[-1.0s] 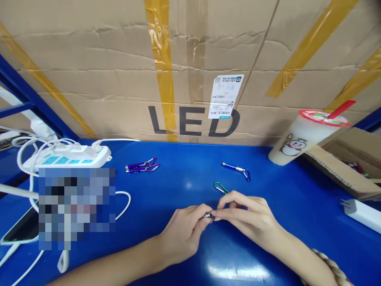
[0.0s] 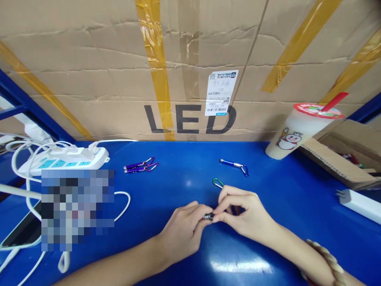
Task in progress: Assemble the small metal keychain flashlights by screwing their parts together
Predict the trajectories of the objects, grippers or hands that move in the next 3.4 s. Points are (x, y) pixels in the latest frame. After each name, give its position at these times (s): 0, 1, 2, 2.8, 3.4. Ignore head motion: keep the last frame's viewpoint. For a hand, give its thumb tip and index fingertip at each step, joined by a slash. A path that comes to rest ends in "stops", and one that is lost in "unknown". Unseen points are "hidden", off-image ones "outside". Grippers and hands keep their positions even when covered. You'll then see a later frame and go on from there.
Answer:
green metal flashlight body: (205, 216) (205, 210) (208, 207) (212, 213) (206, 208)
small metal flashlight end cap: (212, 215) (213, 210) (214, 208) (219, 214) hidden
left hand: (207, 214)/(213, 220) (208, 212)/(212, 209) (209, 208)/(215, 210) (212, 214)/(216, 222) (209, 208)/(216, 205)
right hand: (212, 216)/(215, 216) (212, 208)/(211, 207) (212, 209)/(213, 206) (214, 218)/(217, 211) (209, 216)/(223, 216)

